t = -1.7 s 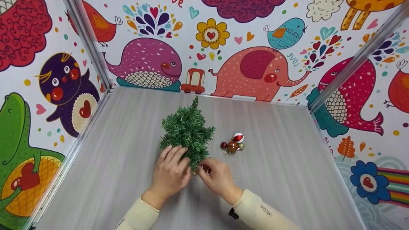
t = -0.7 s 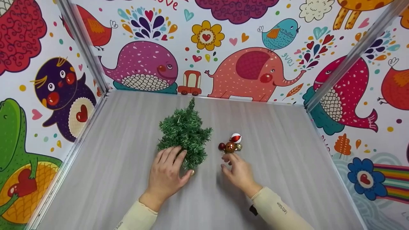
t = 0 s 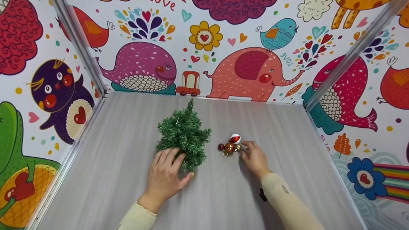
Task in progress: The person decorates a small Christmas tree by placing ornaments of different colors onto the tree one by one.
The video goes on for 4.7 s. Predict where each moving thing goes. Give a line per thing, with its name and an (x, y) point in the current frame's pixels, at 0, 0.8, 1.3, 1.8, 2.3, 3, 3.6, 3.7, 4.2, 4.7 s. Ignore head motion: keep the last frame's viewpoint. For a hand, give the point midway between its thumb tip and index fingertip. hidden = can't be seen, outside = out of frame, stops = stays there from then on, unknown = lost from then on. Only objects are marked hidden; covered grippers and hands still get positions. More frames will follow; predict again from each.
left hand: (188, 167) (187, 166) (186, 167) (182, 168) (180, 168) (176, 168) stops

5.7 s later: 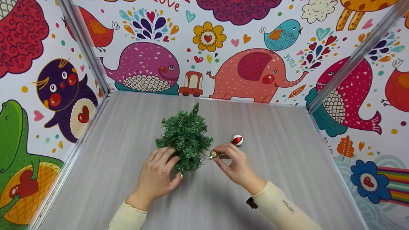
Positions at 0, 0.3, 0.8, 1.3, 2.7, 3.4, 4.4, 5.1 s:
small gold ball ornament: (213, 155) (207, 158) (203, 162) (201, 161) (200, 163) (198, 165) (195, 174) (195, 171)
left hand: (178, 168) (178, 168) (178, 168) (180, 169) (192, 171) (188, 168) (190, 166) (187, 163)
right hand: (214, 158) (208, 161) (204, 165) (202, 165) (201, 166) (200, 168) (196, 169) (196, 164)

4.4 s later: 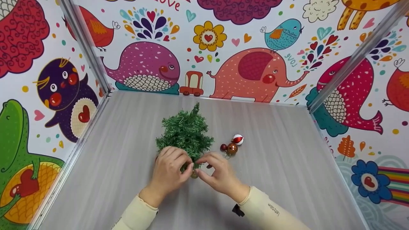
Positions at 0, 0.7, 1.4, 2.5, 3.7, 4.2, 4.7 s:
small gold ball ornament: (195, 174) (194, 172) (191, 163) (190, 167) stops
left hand: (190, 165) (187, 163) (186, 156) (185, 159) (187, 153) stops
right hand: (196, 169) (196, 164) (196, 156) (195, 164) (200, 161) (212, 161) (229, 158)

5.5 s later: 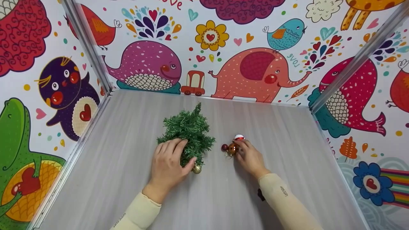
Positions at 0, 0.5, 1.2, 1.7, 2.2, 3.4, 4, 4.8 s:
left hand: (191, 152) (190, 153) (188, 158) (185, 158) (181, 157) (175, 157) stops

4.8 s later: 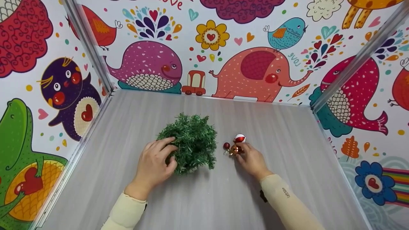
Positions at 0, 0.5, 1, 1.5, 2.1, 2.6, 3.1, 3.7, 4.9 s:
shiny copper ball ornament: (235, 150) (235, 151) (231, 155) (224, 158) (220, 162) (217, 163) (216, 164) (212, 167) (208, 173)
left hand: (174, 156) (174, 156) (174, 156) (175, 156) (175, 157) (176, 157) (179, 156) (191, 164) (198, 167)
right hand: (236, 153) (236, 155) (232, 159) (226, 162) (223, 165) (220, 166) (218, 166) (214, 170) (210, 174)

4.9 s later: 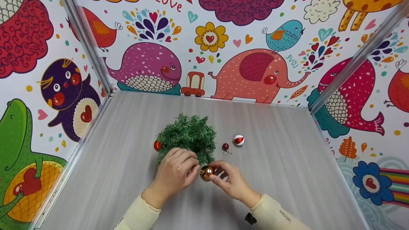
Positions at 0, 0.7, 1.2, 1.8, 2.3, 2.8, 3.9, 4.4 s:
left hand: (197, 167) (199, 167) (201, 167) (198, 165) (198, 160) (196, 162) (182, 153) (181, 150)
right hand: (210, 174) (207, 173) (204, 171) (209, 166) (208, 160) (206, 163) (217, 166) (225, 167)

